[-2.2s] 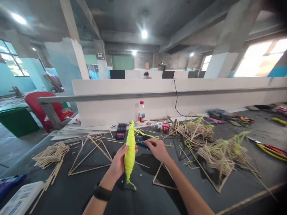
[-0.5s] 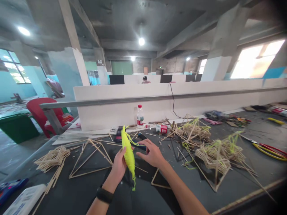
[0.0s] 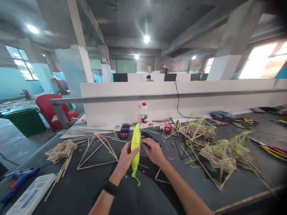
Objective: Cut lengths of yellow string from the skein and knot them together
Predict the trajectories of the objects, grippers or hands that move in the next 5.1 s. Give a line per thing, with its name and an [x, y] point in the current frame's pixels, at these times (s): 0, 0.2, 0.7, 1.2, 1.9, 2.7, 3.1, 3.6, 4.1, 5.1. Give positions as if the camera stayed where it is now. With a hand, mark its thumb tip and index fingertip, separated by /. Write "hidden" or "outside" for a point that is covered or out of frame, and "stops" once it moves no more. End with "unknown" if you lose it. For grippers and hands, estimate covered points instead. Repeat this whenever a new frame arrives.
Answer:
yellow string skein: [135, 149] [135, 150] [129, 153] [135, 164] [137, 158] [127, 150] [128, 149] [126, 148] [132, 154] [136, 162]
left hand: [140, 149]/[136, 143] [139, 148]/[136, 144] [128, 144]/[134, 143] [141, 154]/[142, 156] [139, 155]/[144, 153] [125, 142]/[130, 138] [125, 143]/[131, 138] [123, 142]/[128, 136] [131, 145]/[138, 146] [138, 155]/[142, 154]
right hand: [143, 146]/[140, 142] [144, 145]/[142, 144] [152, 139]/[152, 141] [162, 133]/[161, 134] [160, 141]/[161, 130] [148, 145]/[150, 138] [133, 164]/[134, 165] [160, 141]/[157, 150] [140, 150]/[137, 146] [162, 131]/[161, 131]

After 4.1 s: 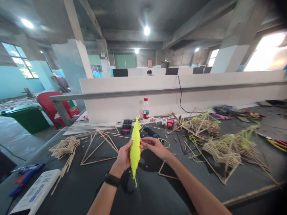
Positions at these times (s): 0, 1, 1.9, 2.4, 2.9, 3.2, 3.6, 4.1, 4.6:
yellow string skein: [135, 149] [139, 156] [139, 160] [132, 144] [135, 146] [135, 146] [132, 147] stops
left hand: [134, 140]/[141, 141] [141, 150]/[145, 149] [144, 156]/[144, 150] [132, 137]/[134, 137] [135, 139]/[139, 139] [137, 142]/[138, 138] [133, 141]/[135, 137] [132, 140]/[136, 140] [129, 137]/[134, 138]
right hand: [143, 145]/[139, 141] [165, 126]/[164, 126] [185, 124]/[183, 123] [165, 132]/[164, 132] [144, 144]/[143, 147] [155, 132]/[156, 140] [166, 128]/[168, 134] [164, 128]/[162, 132] [145, 145]/[143, 144]

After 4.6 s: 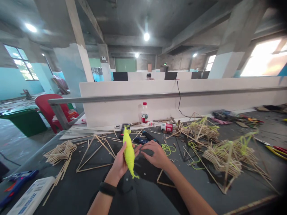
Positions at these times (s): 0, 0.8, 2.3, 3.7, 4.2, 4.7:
yellow string skein: [129, 152] [134, 155] [134, 156] hidden hidden [68, 144]
left hand: [128, 143]/[133, 144] [135, 147]/[137, 148] [135, 149]/[139, 152] unknown
right hand: [143, 152]/[141, 151] [144, 152]/[142, 152] [159, 134]/[156, 140] [172, 128]/[176, 138] [176, 121]/[175, 121] [116, 126]/[121, 133]

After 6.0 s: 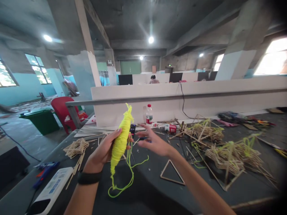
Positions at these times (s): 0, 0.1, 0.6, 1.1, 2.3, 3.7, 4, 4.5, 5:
yellow string skein: [121, 141] [121, 144] [71, 144] [56, 147] [77, 158] [84, 160] [76, 174] stops
left hand: [122, 133]/[129, 135] [124, 134]/[129, 135] [67, 137]/[73, 129] [51, 144]/[53, 137] [74, 155]/[81, 139] [89, 157]/[86, 158] [119, 160]/[116, 150] [116, 149]/[122, 153] [63, 159]/[61, 159]
right hand: [142, 144]/[141, 127] [130, 159]/[129, 134] [159, 133]/[163, 141] [171, 123]/[171, 131] [145, 150]/[143, 158] unknown

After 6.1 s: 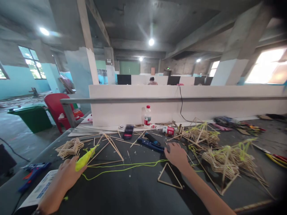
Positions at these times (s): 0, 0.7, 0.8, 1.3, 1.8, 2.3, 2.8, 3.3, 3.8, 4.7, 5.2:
yellow string skein: [83, 161] [80, 150] [91, 150] [107, 149] [103, 150] [101, 155] [118, 161] [121, 165] [122, 171] [117, 163] [117, 162]
black and blue utility knife: [152, 139] [152, 139] [152, 139] [151, 135] [162, 133] [131, 155] [134, 151] [136, 151] [142, 148] [133, 161] [137, 155]
left hand: [85, 164]/[79, 158] [92, 147]/[87, 144] [96, 141]/[98, 137] [105, 140]/[112, 137] [103, 141]/[109, 138] [102, 145]/[109, 144] [116, 149]/[123, 149] [126, 154]/[130, 150] [127, 156]/[133, 159] [114, 148]/[123, 145] [115, 148]/[124, 144]
right hand: [166, 148]/[166, 147] [148, 143]/[149, 140] [148, 142]/[149, 139] [151, 138]/[154, 138] [166, 136]/[167, 134] [146, 165]/[144, 152] [131, 163]/[131, 156] [130, 163]/[133, 157] [136, 155]/[140, 155] [138, 168]/[137, 168] [141, 161]/[139, 155]

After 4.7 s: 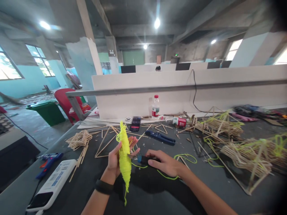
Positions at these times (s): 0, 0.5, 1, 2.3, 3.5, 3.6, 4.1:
black and blue utility knife: [144, 159] [149, 151] [148, 151] [149, 150] [143, 149] [142, 150] [140, 151]
left hand: [121, 141]/[131, 137] [121, 141]/[131, 137] [122, 141]/[132, 137] [126, 142]/[134, 137] [128, 141]/[130, 143] [128, 141]/[130, 143] [129, 142]/[129, 145]
right hand: [148, 163]/[147, 163] [151, 155]/[149, 148] [150, 155]/[147, 147] [149, 154]/[147, 145] [145, 154]/[145, 149] [144, 155]/[145, 150] [143, 157]/[143, 154]

